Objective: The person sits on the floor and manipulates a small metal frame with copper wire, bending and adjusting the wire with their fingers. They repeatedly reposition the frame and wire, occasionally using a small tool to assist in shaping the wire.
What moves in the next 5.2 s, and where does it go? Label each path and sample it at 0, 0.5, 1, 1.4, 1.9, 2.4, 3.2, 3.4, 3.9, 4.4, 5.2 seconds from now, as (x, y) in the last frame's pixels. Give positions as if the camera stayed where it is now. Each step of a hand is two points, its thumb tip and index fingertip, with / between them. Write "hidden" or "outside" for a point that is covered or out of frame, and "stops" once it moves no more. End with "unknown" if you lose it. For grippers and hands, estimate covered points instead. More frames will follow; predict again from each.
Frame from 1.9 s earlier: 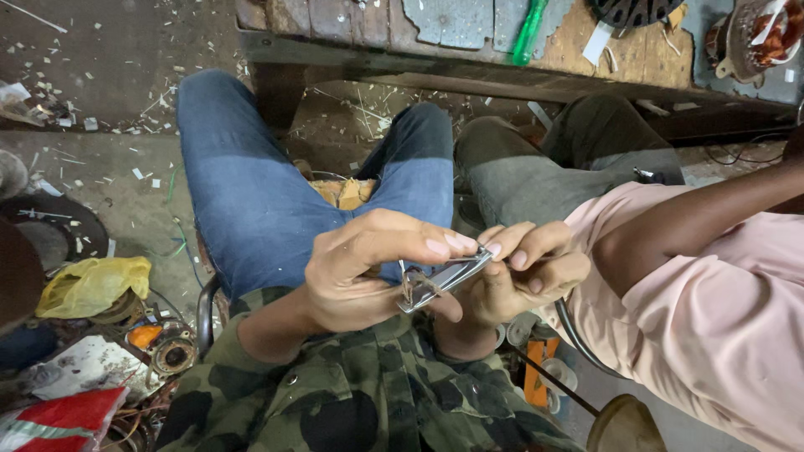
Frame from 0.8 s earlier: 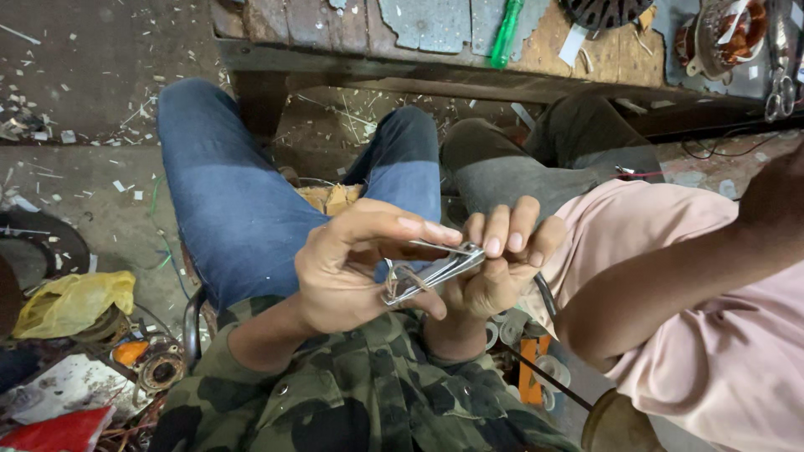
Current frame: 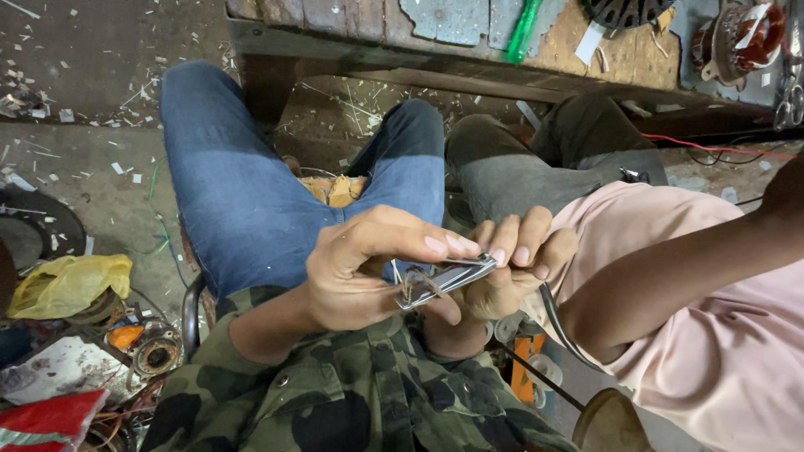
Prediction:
silver metal nail clipper: (447, 279) (452, 283) (441, 264) (454, 284) (457, 291) (459, 295) (454, 280) (441, 255) (434, 245) (435, 256) (440, 279)
left hand: (447, 313)/(436, 250) (455, 323)/(429, 280) (445, 305)/(413, 224) (449, 325)/(440, 243) (461, 329)/(450, 258) (458, 330)/(443, 281) (452, 306)/(425, 277) (446, 291)/(410, 235) (437, 279)/(409, 191) (432, 290)/(400, 200) (438, 329)/(401, 235)
right hand: (498, 266)/(536, 265) (497, 266)/(531, 268) (528, 262)/(543, 252) (523, 278)/(547, 260) (532, 269)/(539, 271) (512, 283)/(539, 274) (507, 270)/(530, 263) (514, 255)/(530, 247) (501, 255)/(534, 237) (530, 259)/(573, 238) (503, 269)/(584, 280)

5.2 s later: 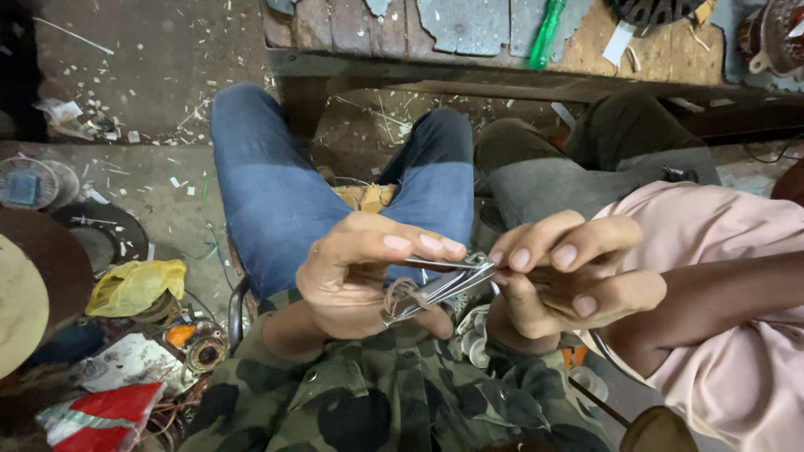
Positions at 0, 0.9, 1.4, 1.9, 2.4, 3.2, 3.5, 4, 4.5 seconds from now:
silver metal nail clipper: (442, 285) (436, 284) (424, 279) (418, 290) (417, 296) (419, 294) (424, 285) (423, 269) (427, 284)
left hand: (442, 335)/(402, 242) (451, 321)/(420, 250) (443, 313)/(413, 238) (438, 323)/(402, 251) (441, 326)/(406, 263) (437, 322)/(404, 291) (434, 306)/(399, 289) (430, 303)/(394, 217) (436, 321)/(405, 233)
right hand: (510, 277)/(592, 287) (514, 290)/(552, 268) (501, 279)/(548, 266) (482, 291)/(562, 276) (545, 293)/(568, 262) (506, 285)/(558, 254) (496, 269)/(581, 268) (505, 261)/(613, 248) (504, 270)/(614, 259)

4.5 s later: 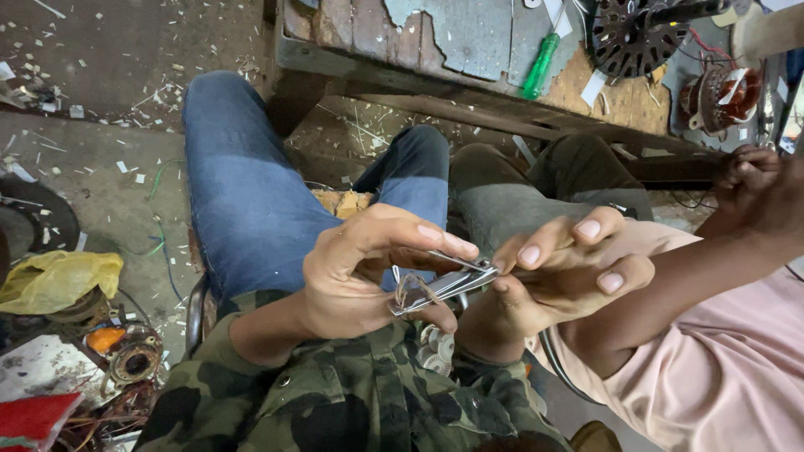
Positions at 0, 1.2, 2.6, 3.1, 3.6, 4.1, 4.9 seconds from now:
silver metal nail clipper: (443, 285) (442, 289) (444, 301) (443, 300) (440, 299) (438, 296) (393, 190)
left hand: (445, 322)/(430, 233) (450, 322)/(409, 284) (445, 345)/(429, 259) (444, 345)/(427, 264) (443, 340)/(424, 259) (443, 336)/(422, 270) (401, 226)/(345, 155)
right hand: (503, 278)/(608, 272) (491, 277)/(586, 276) (612, 277)/(616, 269) (538, 302)/(602, 281) (501, 301)/(612, 299) (494, 296)/(600, 289) (473, 207)/(515, 194)

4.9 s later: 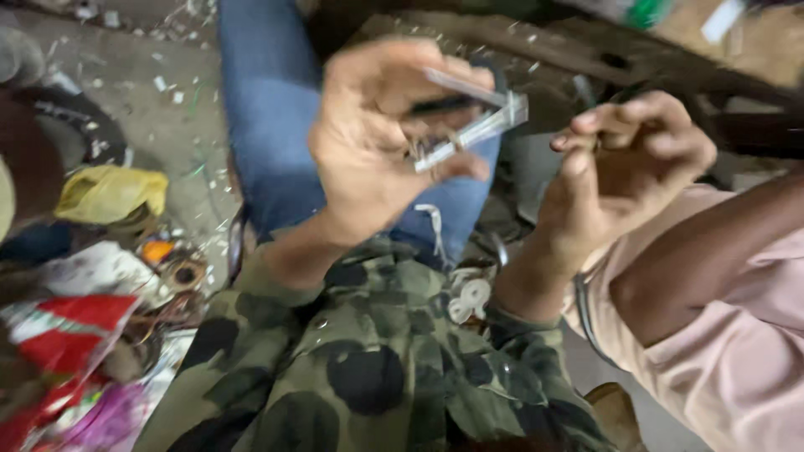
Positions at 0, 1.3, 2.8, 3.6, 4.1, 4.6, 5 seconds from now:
silver metal nail clipper: (472, 129) (401, 84) (488, 168) (488, 77) (441, 88) (433, 113) (433, 117)
left hand: (473, 177)/(417, 73) (394, 116)/(328, 7) (478, 200)/(457, 64) (484, 69)/(484, 28) (418, 89)/(422, 65) (401, 96)/(401, 80) (388, 115)/(390, 91)
right hand: (557, 159)/(617, 149) (397, 115)/(394, 108) (613, 211)/(686, 141) (508, 97)/(523, 80) (464, 113)/(461, 98) (451, 124)/(454, 118) (452, 121)/(456, 114)

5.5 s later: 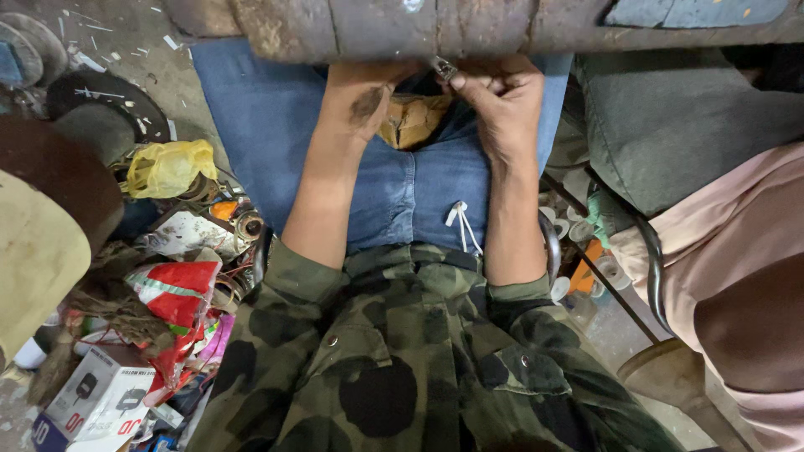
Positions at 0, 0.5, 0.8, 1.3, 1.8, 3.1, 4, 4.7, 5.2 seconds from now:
silver metal nail clipper: (441, 67) (443, 71) (438, 74) (433, 75) (432, 73) (443, 61) (445, 60) (451, 58) (452, 53)
left hand: (395, 60)/(394, 28) (432, 55)/(422, 25) (434, 56)/(425, 34) (430, 47)/(425, 30) (418, 45)/(424, 22) (421, 48)/(415, 20) (424, 42)/(421, 24) (423, 40)/(413, 11) (429, 40)/(422, 17)
right hand: (456, 79)/(462, 67) (449, 85)/(466, 61) (445, 90)/(464, 59) (442, 94)/(460, 65) (445, 95)/(464, 64) (460, 78)/(477, 56) (462, 74)/(483, 60) (469, 72)/(491, 59) (474, 66)/(495, 53)

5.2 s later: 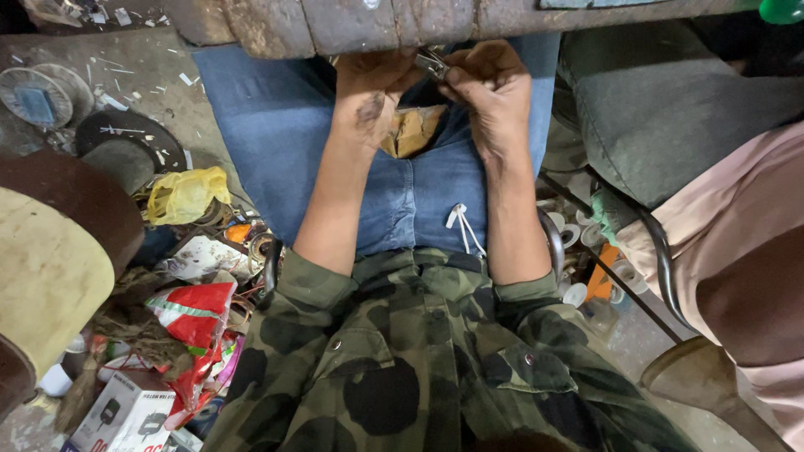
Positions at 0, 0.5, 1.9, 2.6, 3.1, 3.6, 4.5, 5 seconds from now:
left hand: (408, 53)/(400, 33) (409, 52)/(401, 36) (407, 53)/(399, 33) (409, 53)/(399, 33) (407, 50)/(397, 29) (397, 52)/(379, 28) (397, 54)/(385, 36) (428, 84)/(422, 35)
right hand: (452, 74)/(470, 60) (455, 70)/(472, 61) (458, 65)/(472, 62) (460, 59)/(472, 64) (459, 62)/(474, 61) (462, 79)/(471, 76) (474, 83)/(476, 81) (425, 94)/(443, 45)

